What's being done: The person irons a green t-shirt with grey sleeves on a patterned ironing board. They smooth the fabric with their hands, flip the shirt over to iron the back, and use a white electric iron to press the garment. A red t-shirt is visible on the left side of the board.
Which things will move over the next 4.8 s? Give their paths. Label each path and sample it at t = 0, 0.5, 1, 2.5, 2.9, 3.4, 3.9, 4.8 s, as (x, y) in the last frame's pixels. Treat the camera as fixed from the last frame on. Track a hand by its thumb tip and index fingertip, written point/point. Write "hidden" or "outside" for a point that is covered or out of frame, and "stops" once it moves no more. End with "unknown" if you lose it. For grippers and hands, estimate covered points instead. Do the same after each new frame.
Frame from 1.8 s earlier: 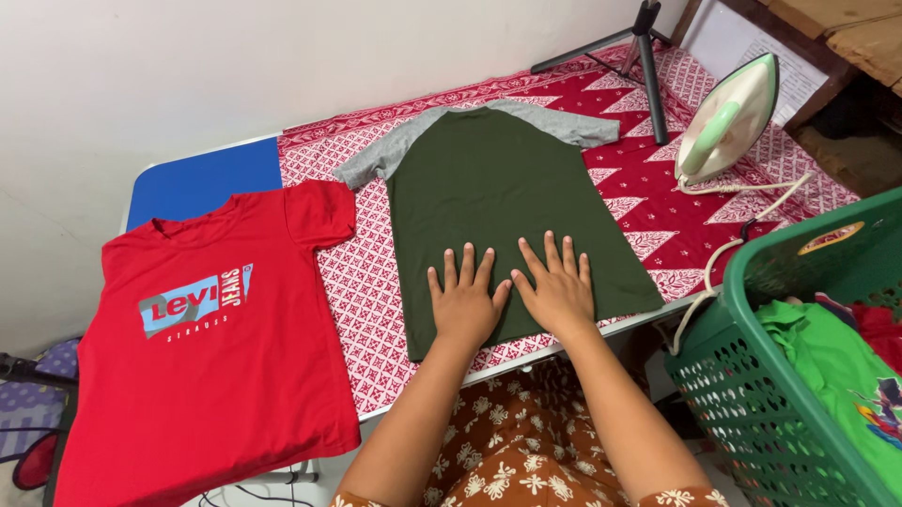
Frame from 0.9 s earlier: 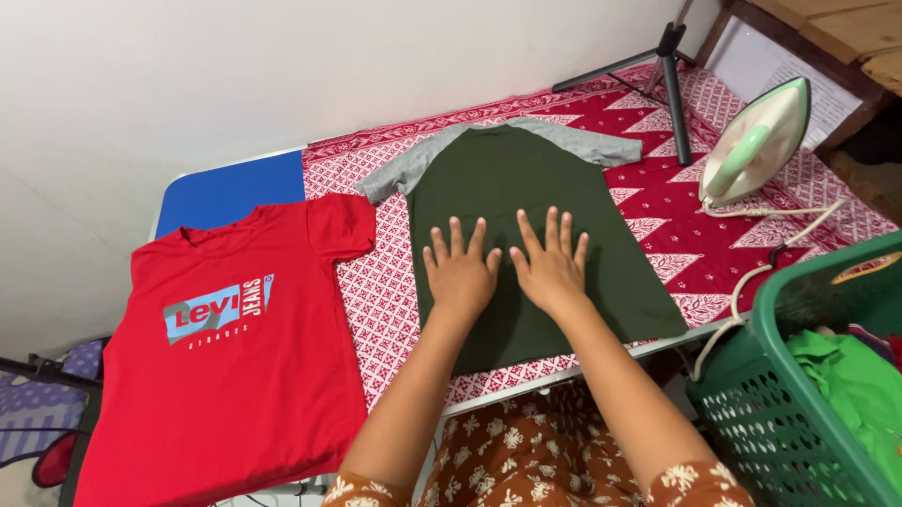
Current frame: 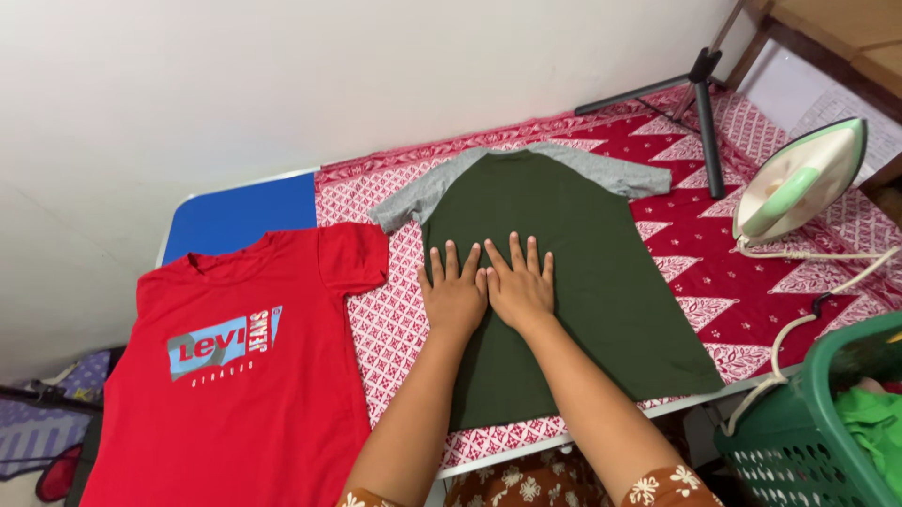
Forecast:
left hand: (484, 272)/(474, 246) (458, 244)/(451, 235) (391, 190)/(388, 190) (401, 181)/(389, 171) (399, 195)/(392, 192) (389, 204)/(367, 209) (381, 196)/(372, 185) (432, 199)/(418, 180)

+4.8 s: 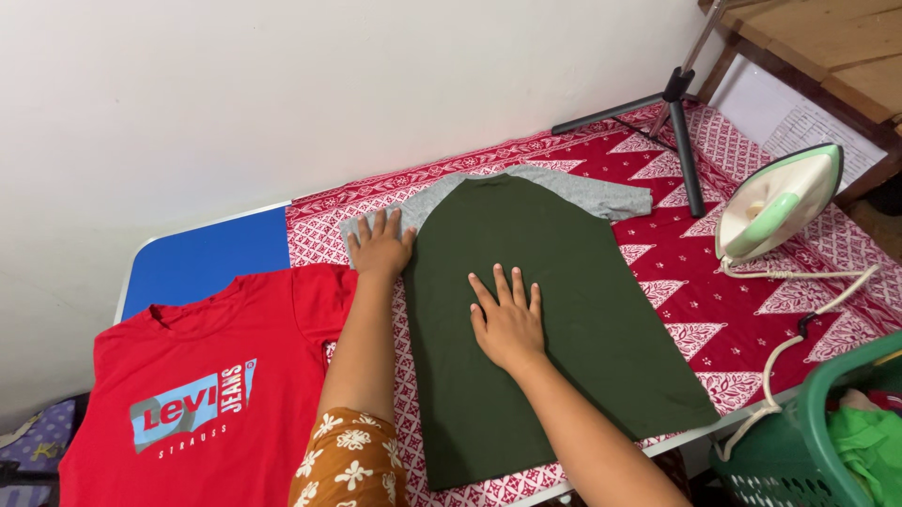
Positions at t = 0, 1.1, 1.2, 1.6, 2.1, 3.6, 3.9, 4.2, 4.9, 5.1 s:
green t-shirt with grey sleeves: (524, 314) (524, 314) (524, 314) (524, 314) (524, 314) (524, 314) (518, 290) (515, 290) (513, 293) (511, 296)
left hand: (411, 229)/(394, 209) (436, 209)/(420, 190) (442, 210)/(425, 188) (530, 225)/(521, 198) (561, 247)/(558, 221) (563, 172)/(570, 156) (564, 172)/(569, 161) stops
right hand: (476, 308)/(474, 274) (477, 307)/(475, 273) (476, 308)/(481, 268) (546, 261)/(571, 226) (609, 228)/(599, 204) (574, 239)/(584, 209) stops

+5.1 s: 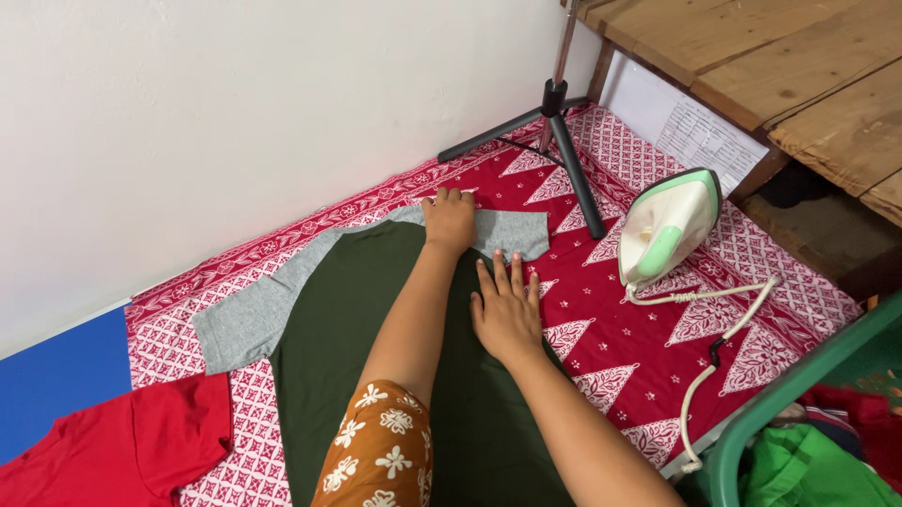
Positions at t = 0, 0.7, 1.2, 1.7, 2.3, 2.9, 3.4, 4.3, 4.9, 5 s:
white and green electric iron: (669, 228) (669, 228) (669, 228) (669, 228) (669, 228) (669, 228) (669, 228) (690, 223) (541, 316) (513, 340)
left hand: (463, 215)/(464, 202) (469, 201)/(468, 189) (522, 214)/(529, 207) (519, 196)/(520, 189) (402, 210)/(402, 206) (430, 257)/(431, 243) (430, 351)/(432, 333) (501, 377)/(493, 338) (463, 372)/(453, 335) (438, 380)/(424, 342)
right hand: (475, 296)/(482, 261) (474, 296)/(489, 255) (470, 296)/(496, 253) (468, 304)/(495, 256) (475, 299)/(496, 258) (475, 298)/(499, 260) (546, 294)/(581, 257) (652, 272)/(715, 233) (544, 310)/(557, 256) (508, 332)/(515, 281)

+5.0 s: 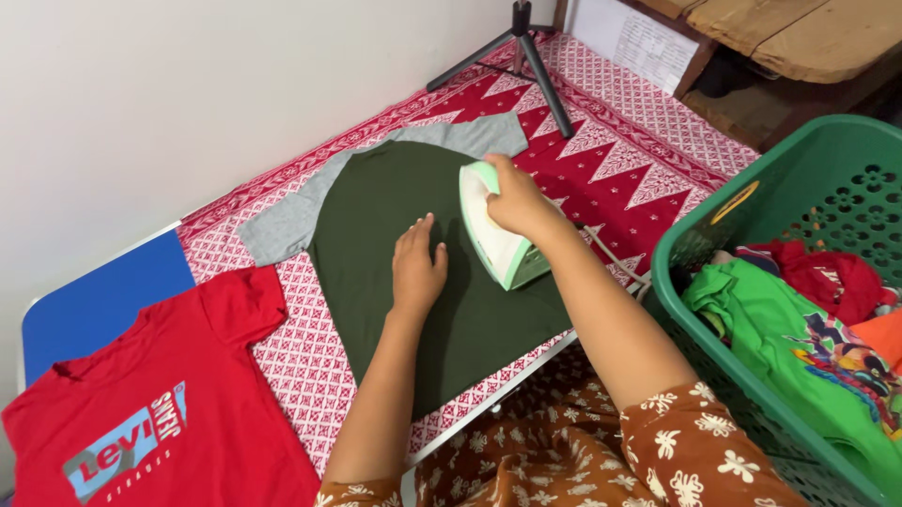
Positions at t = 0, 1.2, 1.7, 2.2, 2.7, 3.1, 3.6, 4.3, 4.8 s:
white and green electric iron: (498, 223) (477, 210) (485, 223) (494, 240) (476, 216) (499, 255) (488, 238) (468, 206) (494, 250)
left hand: (440, 247)/(427, 216) (386, 280)/(373, 256) stops
right hand: (491, 196)/(492, 156) (478, 215)/(466, 155) (490, 236)/(475, 172) (500, 255)/(482, 189) (482, 227)/(464, 165) (507, 268)/(487, 204) (497, 246)/(473, 186) (474, 213)/(453, 155) (505, 261)/(478, 200)

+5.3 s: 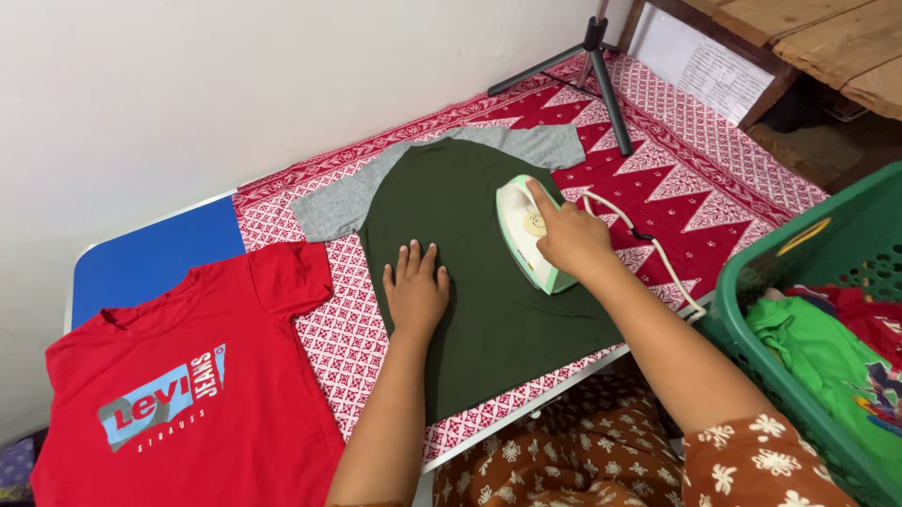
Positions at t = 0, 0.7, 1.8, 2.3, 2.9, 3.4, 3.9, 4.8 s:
white and green electric iron: (534, 234) (508, 191) (504, 178) (511, 187) (522, 202) (513, 187) (504, 163) (541, 156)
right hand: (549, 240)/(533, 177) (521, 194)/(505, 139) (515, 179)/(502, 127) (522, 190)/(508, 135) (536, 204)/(520, 150) (524, 184)/(512, 137) (511, 157)/(501, 114) (545, 144)/(546, 103)

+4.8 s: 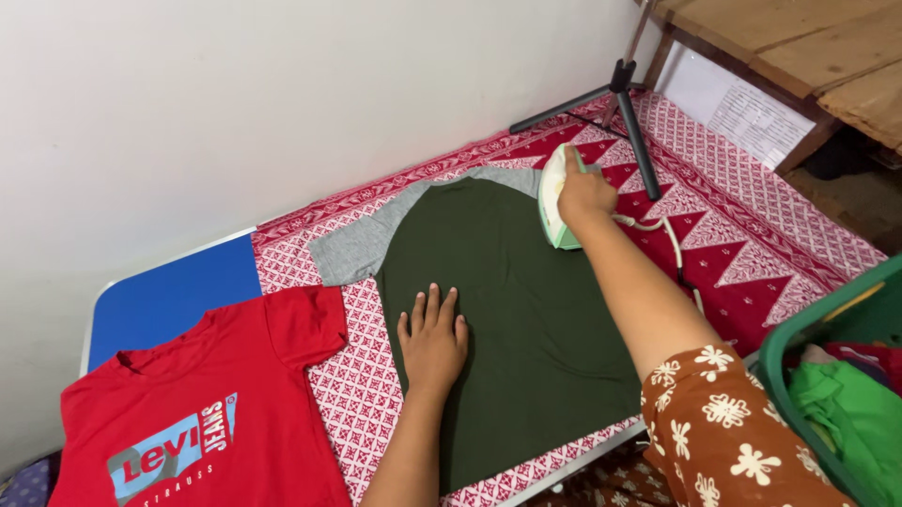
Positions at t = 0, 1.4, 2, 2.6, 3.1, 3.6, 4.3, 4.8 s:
white and green electric iron: (567, 197) (604, 197) (601, 190) (561, 205) (551, 196) (539, 226) (524, 203) (550, 266)
right hand: (571, 185)/(572, 143) (611, 185)/(617, 143) (614, 183)/(613, 139) (569, 197)/(565, 150) (556, 192)/(552, 145) (551, 222)/(539, 173) (529, 201)/(521, 152) (562, 267)/(546, 210)

